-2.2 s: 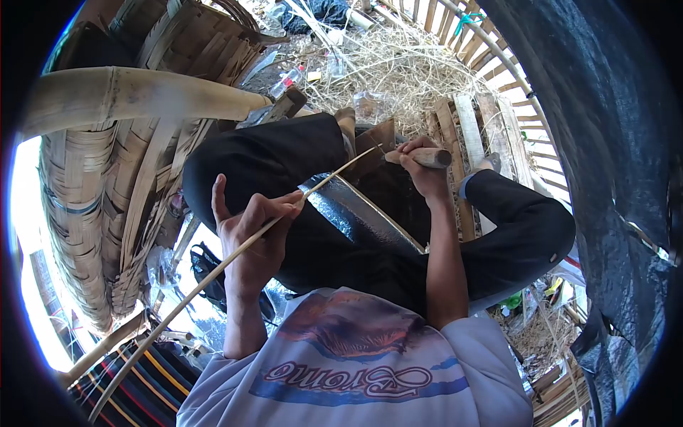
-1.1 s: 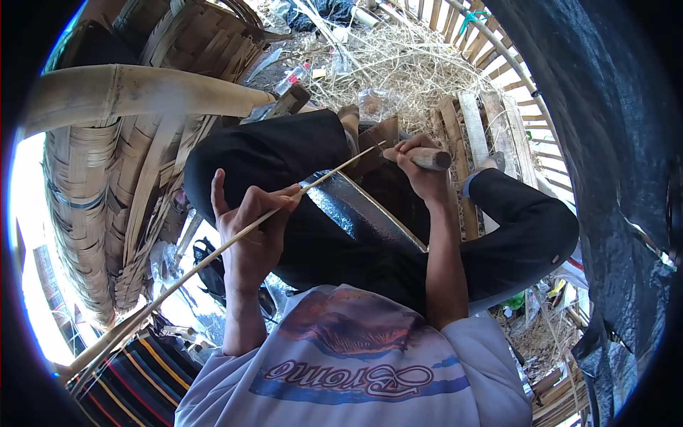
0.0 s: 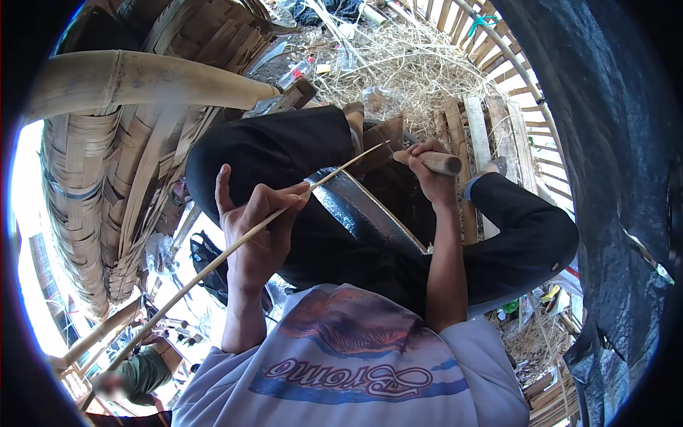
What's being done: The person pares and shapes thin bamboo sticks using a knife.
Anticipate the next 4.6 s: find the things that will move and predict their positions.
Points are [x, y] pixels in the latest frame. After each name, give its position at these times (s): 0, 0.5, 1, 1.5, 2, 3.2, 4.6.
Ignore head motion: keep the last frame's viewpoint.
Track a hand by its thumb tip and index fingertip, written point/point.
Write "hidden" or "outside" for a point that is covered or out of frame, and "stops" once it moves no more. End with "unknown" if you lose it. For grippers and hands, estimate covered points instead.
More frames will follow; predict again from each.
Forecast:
thin bamboo stick: [251, 234] [253, 232] [255, 229] [251, 231] [247, 228] [329, 2] [304, 92]
curved knife with wooden handle: [417, 159] [418, 157] [414, 156] [415, 157] [416, 152] [434, 160] [426, 194]
left hand: [298, 196]/[291, 202] [299, 194]/[291, 202] [301, 195]/[291, 203] [301, 195]/[293, 204] [298, 192]/[290, 198] [370, 98]/[364, 97] [298, 152]/[318, 162]
right hand: [407, 157]/[412, 153] [408, 155]/[413, 153] [406, 154]/[410, 152] [410, 154]/[415, 151] [409, 150]/[416, 148] [441, 155]/[448, 152] [433, 294]/[461, 323]

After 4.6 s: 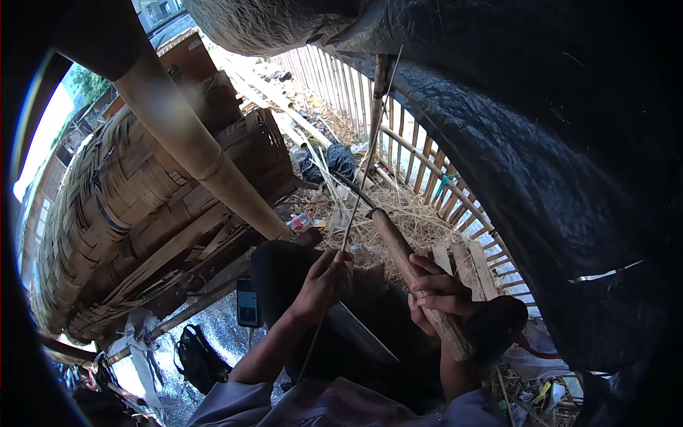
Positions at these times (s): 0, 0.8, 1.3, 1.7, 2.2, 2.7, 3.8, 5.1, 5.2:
thin bamboo stick: [349, 227] [370, 271] [372, 276] [372, 283] [367, 277] [371, 279] [373, 279] [376, 279] [379, 280]
curved knife with wooden handle: [403, 254] [413, 270] [415, 270] [425, 264] [403, 297] [405, 290] [412, 274] [423, 265] [427, 259]
left hand: [342, 255]/[350, 263] [363, 286]/[363, 294] [368, 288]/[369, 298] [369, 291]/[370, 301] [366, 284]/[365, 284] [369, 286]/[369, 284] [368, 288]/[368, 285] [372, 290]/[370, 287] [374, 290]/[373, 288]
right hand: [412, 302]/[427, 304] [408, 299]/[414, 297] [413, 291]/[418, 290] [423, 283]/[428, 281] [404, 322]/[408, 319] [401, 312]/[406, 310] [404, 296]/[408, 292] [420, 280]/[424, 277] [423, 274]/[427, 271]

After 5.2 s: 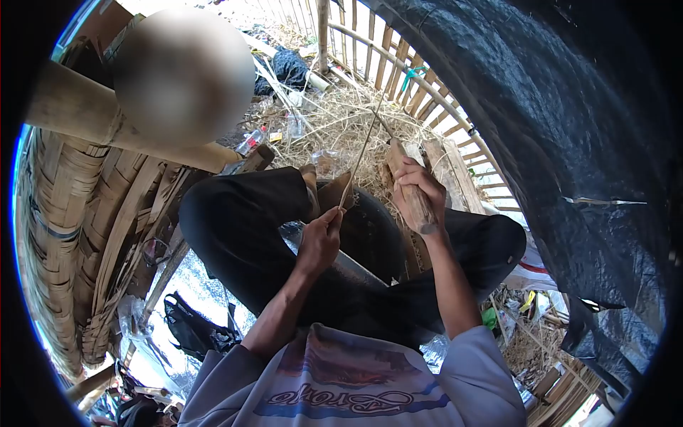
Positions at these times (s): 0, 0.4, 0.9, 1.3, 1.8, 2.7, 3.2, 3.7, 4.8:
thin bamboo stick: [343, 199] [332, 194] [338, 194] [342, 194] [338, 194] [337, 190] [358, 201] [351, 193] [349, 190]
curved knife with wooden handle: [401, 168] [374, 229] [380, 227] [391, 208] [376, 243] [360, 226] [381, 202] [381, 220] [377, 215]
left hand: [339, 212]/[338, 209] [330, 206]/[341, 211] [338, 207]/[345, 213] [338, 209]/[342, 212] [340, 205]/[346, 204] [337, 204]/[342, 201] [349, 219]/[355, 216] [346, 210]/[352, 208] [345, 209]/[351, 209]
right hand: [397, 187]/[403, 185] [379, 261]/[386, 262] [386, 260]/[391, 260] [397, 238]/[406, 237] [365, 284]/[380, 283] [343, 279]/[357, 272] [359, 244]/[366, 240] [357, 274]/[372, 270] [357, 270]/[370, 263]

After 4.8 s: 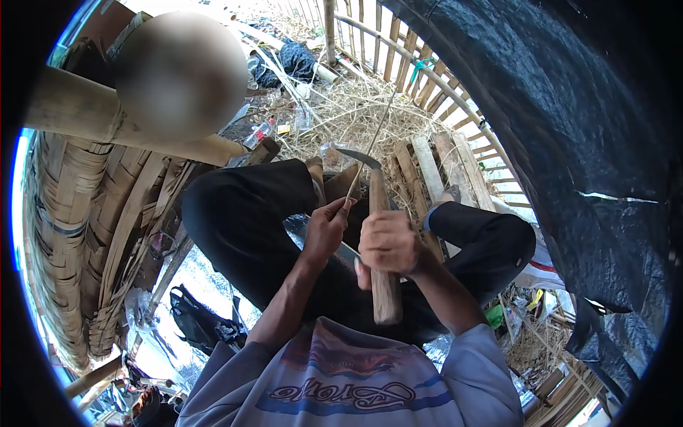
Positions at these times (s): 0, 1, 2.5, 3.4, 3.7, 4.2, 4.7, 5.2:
thin bamboo stick: [353, 184] [356, 182] [366, 161] [377, 173] [380, 175] [378, 188] [381, 181] [373, 178]
curved knife with wooden handle: [379, 210] [391, 208] [460, 186] [466, 188] [465, 171] [446, 181] [447, 185] [439, 193]
left hand: [348, 203]/[355, 203] [350, 205]/[358, 206] [350, 199]/[357, 191] [362, 210]/[365, 203] [362, 215]/[365, 206] [358, 224]/[359, 214] [359, 223]/[364, 215] [355, 218]/[361, 211]
right hand: [357, 267]/[370, 259] [378, 255]/[385, 253] [522, 190]/[515, 192] [522, 201]/[506, 198] [537, 164]/[523, 174] [517, 152]/[504, 165] [517, 158]/[505, 170] [507, 162]/[495, 172]

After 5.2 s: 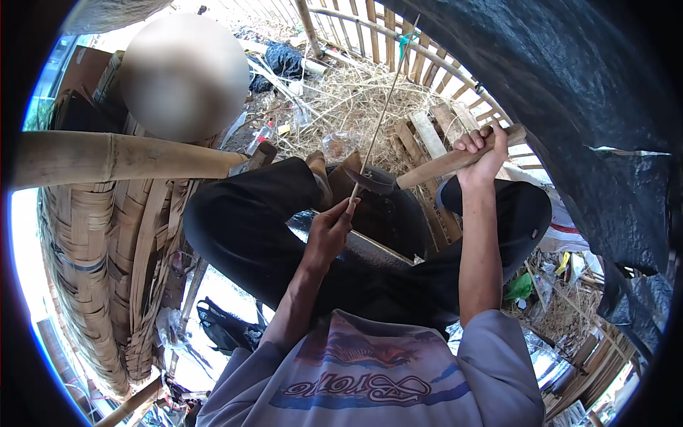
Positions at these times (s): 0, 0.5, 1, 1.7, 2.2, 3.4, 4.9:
right hand: [502, 123]/[491, 137] [493, 127]/[484, 141] [494, 127]/[485, 140] [496, 133]/[487, 145] [498, 135]/[488, 145] [490, 131]/[483, 145] [497, 125]/[489, 138]

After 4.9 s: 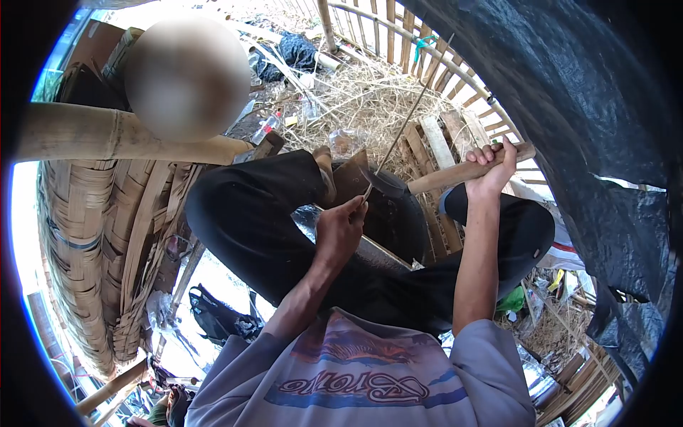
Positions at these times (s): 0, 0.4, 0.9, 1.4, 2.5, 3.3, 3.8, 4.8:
curved knife with wooden handle: [444, 177] [443, 172] [446, 171] [447, 171] [451, 184] [450, 171] [450, 170] [402, 199]
left hand: [367, 204]/[361, 195] [366, 207]/[362, 196] [368, 206]/[364, 197] [368, 207]/[364, 197] [363, 204]/[366, 203] [366, 206]/[367, 206] [364, 199]/[372, 209] [361, 199]/[373, 206]
right hand: [510, 139]/[501, 152] [509, 139]/[501, 152] [508, 143]/[500, 155] [508, 141]/[501, 153] [511, 142]/[502, 155] [513, 140]/[502, 151] [529, 157]/[513, 165] [384, 262]/[397, 250]

